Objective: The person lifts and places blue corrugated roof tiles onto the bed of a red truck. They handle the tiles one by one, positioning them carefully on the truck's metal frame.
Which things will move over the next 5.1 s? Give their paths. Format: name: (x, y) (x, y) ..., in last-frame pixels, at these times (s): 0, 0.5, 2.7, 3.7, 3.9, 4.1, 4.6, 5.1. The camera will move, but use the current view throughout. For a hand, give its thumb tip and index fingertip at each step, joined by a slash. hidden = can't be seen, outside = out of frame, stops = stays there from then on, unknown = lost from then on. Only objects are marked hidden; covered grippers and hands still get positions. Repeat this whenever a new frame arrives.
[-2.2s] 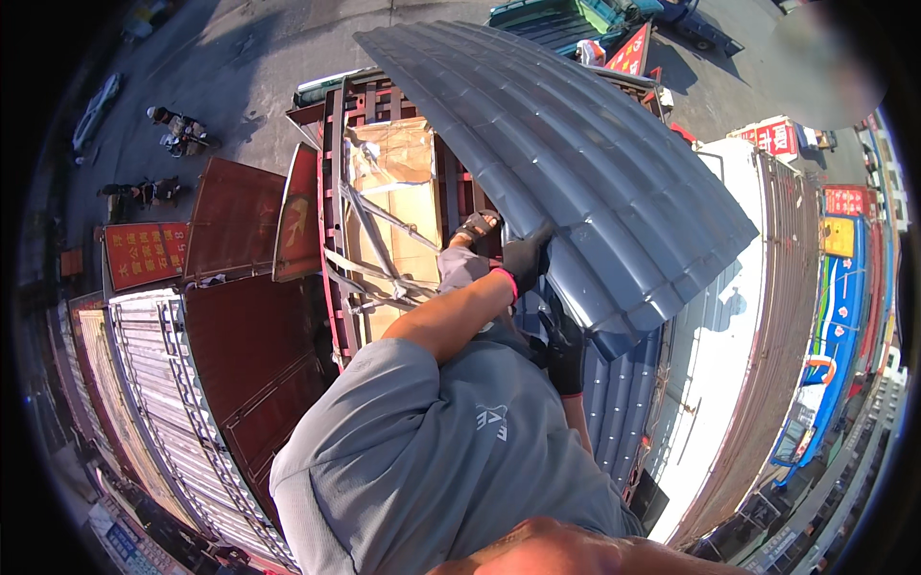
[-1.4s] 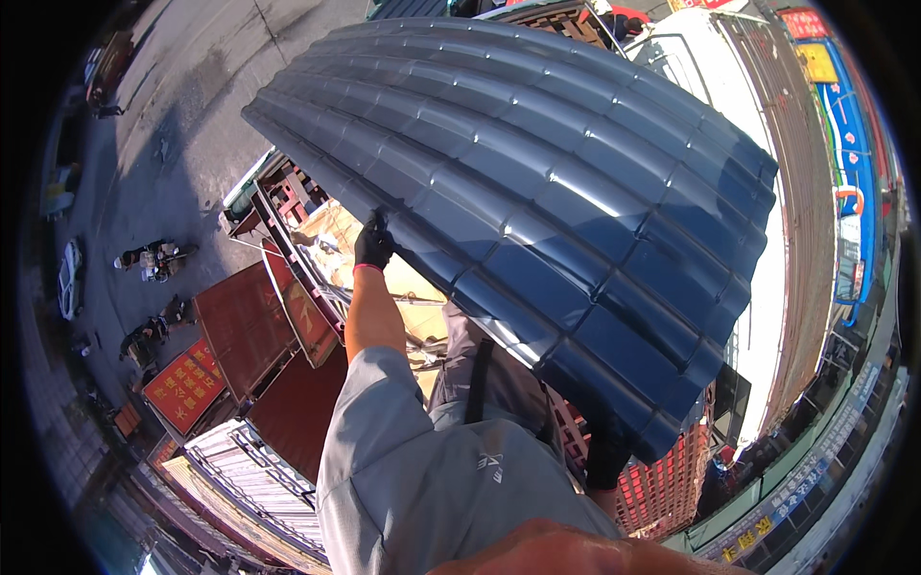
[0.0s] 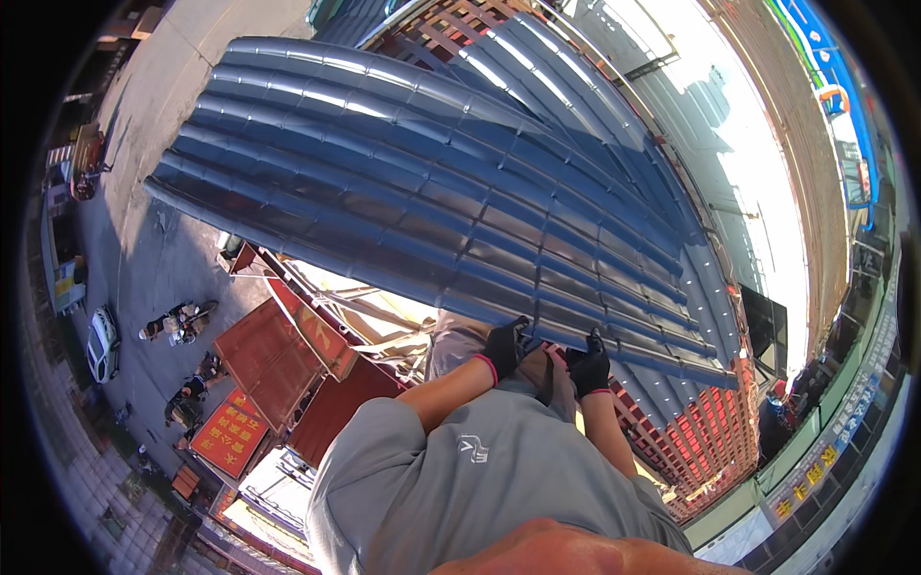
blue corrugated roof tile sheet: (453, 194) (518, 224) (520, 211) (526, 190) (538, 201) (535, 195) (541, 203) (541, 184)
left hand: (521, 324)/(527, 318) (311, 273)/(303, 262) (404, 198)/(418, 190) (468, 199)/(469, 200) (462, 198)/(462, 200) (456, 194)/(458, 197) (481, 217)/(479, 217) (458, 263)/(457, 265)
right hand: (596, 333)/(585, 332) (596, 371)/(587, 371) (584, 362)/(583, 358) (575, 337)/(571, 340) (570, 336)/(567, 344) (563, 333)/(565, 335) (567, 308)/(561, 301) (529, 283)/(529, 281)

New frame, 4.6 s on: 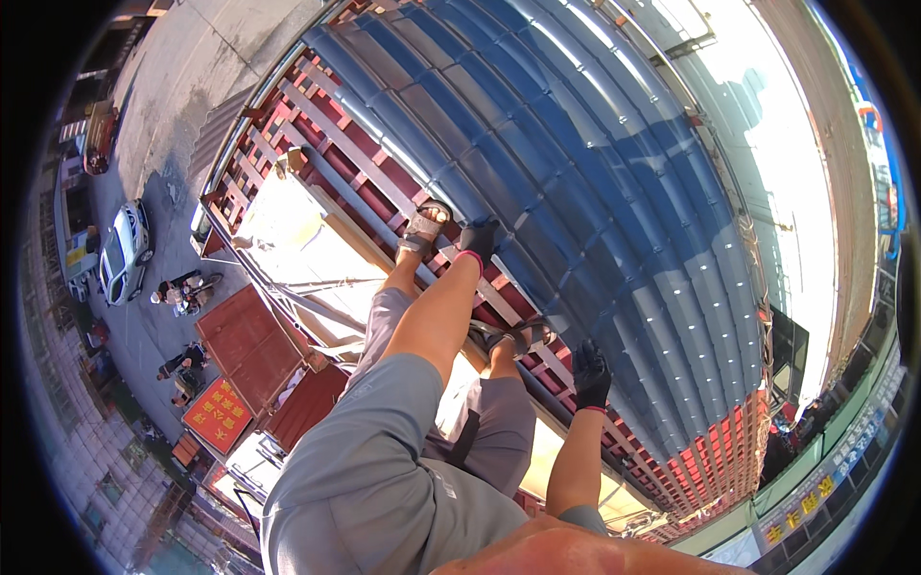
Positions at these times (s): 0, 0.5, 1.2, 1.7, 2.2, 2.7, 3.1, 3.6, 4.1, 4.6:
blue corrugated roof tile sheet: (578, 201) (570, 162) stops
blue corrugated roof tile sheet: hidden hidden (223, 98) (223, 98) (223, 98) (223, 98) (244, 106) (256, 96) (243, 94) (199, 84)
left hand: (497, 218)/(494, 217) (460, 281)/(459, 282) (310, 264)/(316, 266) (302, 304)/(313, 303) (237, 201)/(243, 200) (191, 104)/(190, 103) (227, 78)/(228, 76) (242, 72)/(244, 67) (256, 71)/(260, 73) (201, 102)/(193, 100)
right hand: (600, 353)/(594, 342) (556, 327)/(555, 319) (453, 238)/(451, 229) (521, 204)/(514, 204) (301, 48)/(319, 50) (233, 66)/(224, 56) (284, 61)/(279, 56) (293, 49)/(299, 50) (284, 45)/(289, 44) (240, 30)/(245, 28)

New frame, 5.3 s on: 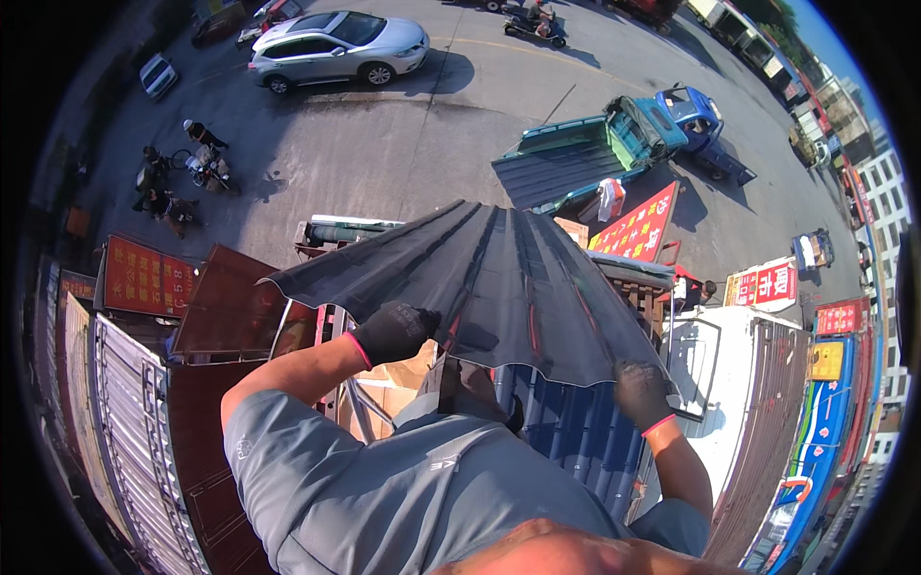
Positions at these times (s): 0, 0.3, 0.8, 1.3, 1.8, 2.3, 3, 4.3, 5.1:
blue corrugated roof tile sheet: (492, 266) (511, 376) (493, 356) (482, 343) (473, 435) (460, 523) (473, 495) (524, 525) (528, 467)
left hand: (422, 331)/(429, 325) (414, 483)/(428, 466) (412, 466)/(427, 449) (431, 451)/(437, 436) (431, 502)/(431, 493) outside outside/(497, 569) outside/(503, 574) outside
right hand: (622, 378)/(623, 375) (628, 497)/(630, 495) (611, 502)/(614, 497) (624, 478)/(625, 467) (617, 518)/(620, 509) outside (539, 562)/(536, 552) (659, 566)/(660, 555) (628, 572)/(631, 563)

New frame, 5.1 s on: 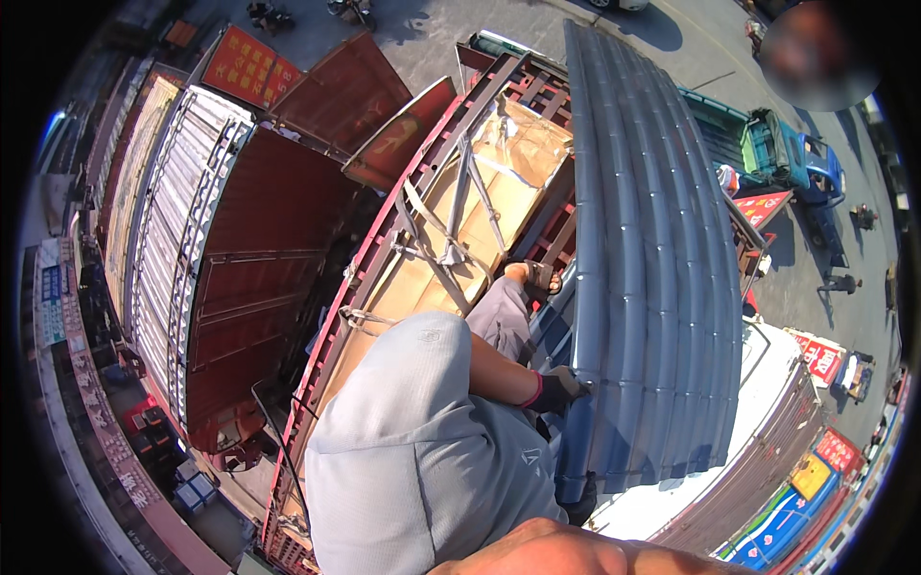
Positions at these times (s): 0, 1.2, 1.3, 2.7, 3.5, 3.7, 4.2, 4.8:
blue corrugated roof tile sheet: (655, 237) (643, 261) (642, 266) (620, 284) (589, 343) (576, 337) (581, 348) (586, 342)
left hand: (595, 390)/(576, 393) (587, 312)/(591, 301) (586, 324)/(590, 310) (561, 168)/(560, 175) (543, 344)/(536, 341) (521, 362)/(517, 354) (564, 302)/(561, 301) (562, 295)/(565, 292)
right hand: (665, 464)/(665, 459) (611, 495)/(649, 489) (608, 472)/(648, 463) (568, 441)/(586, 425) (449, 434)/(451, 438) (486, 421)/(488, 407) (483, 382)/(479, 384) (485, 401)/(485, 393)

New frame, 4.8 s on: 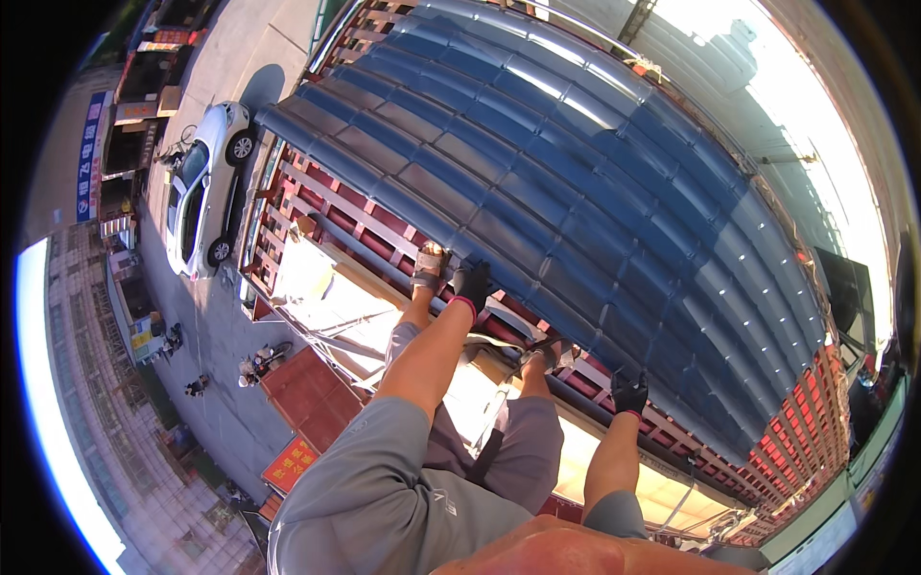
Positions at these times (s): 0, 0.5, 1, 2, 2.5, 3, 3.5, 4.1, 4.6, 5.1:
blue corrugated roof tile sheet: (576, 201) (530, 157) stops
blue corrugated roof tile sheet: hidden hidden hidden hidden (225, 190) (225, 190) (225, 195) (196, 167) (159, 213) (183, 234)
left hand: (488, 267)/(486, 258) (509, 309)/(505, 307) (436, 285)/(438, 279) (366, 421)/(370, 421) (305, 319)/(312, 320) (220, 254)/(222, 250) (195, 281)/(192, 280) (177, 279)/(188, 281) (167, 396)/(189, 401) (220, 440)/(249, 431)
right hand: (638, 370)/(629, 364) (619, 355)/(611, 346) (538, 317)/(540, 307) (483, 234)/(475, 227) (343, 176)/(352, 171) (184, 165)/(190, 153) (228, 162)/(231, 160) (180, 117)/(179, 117) (125, 165)/(115, 167) outside/(260, 11)

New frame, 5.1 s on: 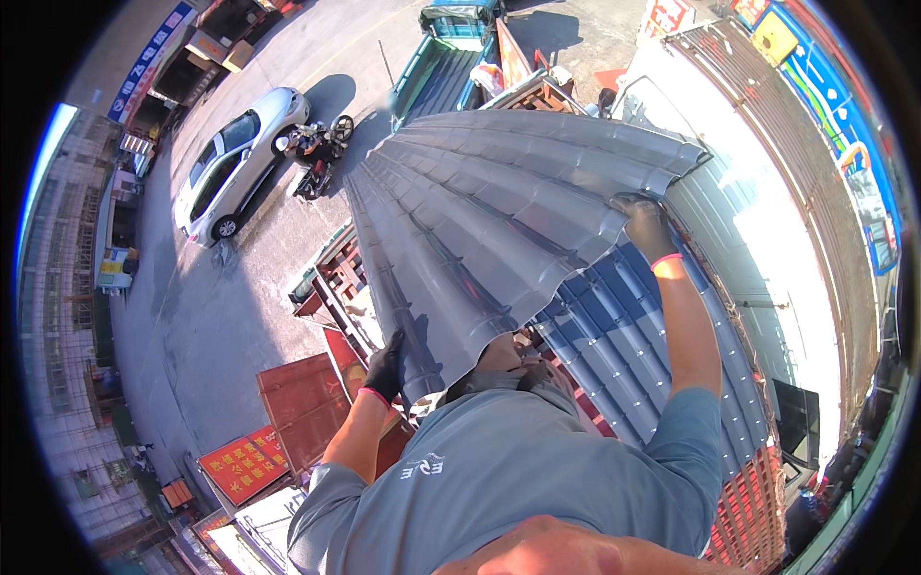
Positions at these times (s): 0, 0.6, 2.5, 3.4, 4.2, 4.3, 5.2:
blue corrugated roof tile sheet: (468, 208) (494, 190) (559, 249) (528, 268) (567, 275) (577, 285) (644, 377)
left hand: (397, 333)/(409, 339) (493, 320)/(483, 344) (535, 345)/(542, 362) (430, 326)/(432, 339) (447, 323)/(444, 316) (473, 331)/(470, 323) (600, 434)/(601, 417)
right hand: (629, 214)/(611, 200) (550, 360)/(539, 355) (712, 442)/(709, 433) (655, 401)/(645, 400) (655, 435)/(652, 427) (661, 450)/(660, 443) (623, 452)/(620, 449)

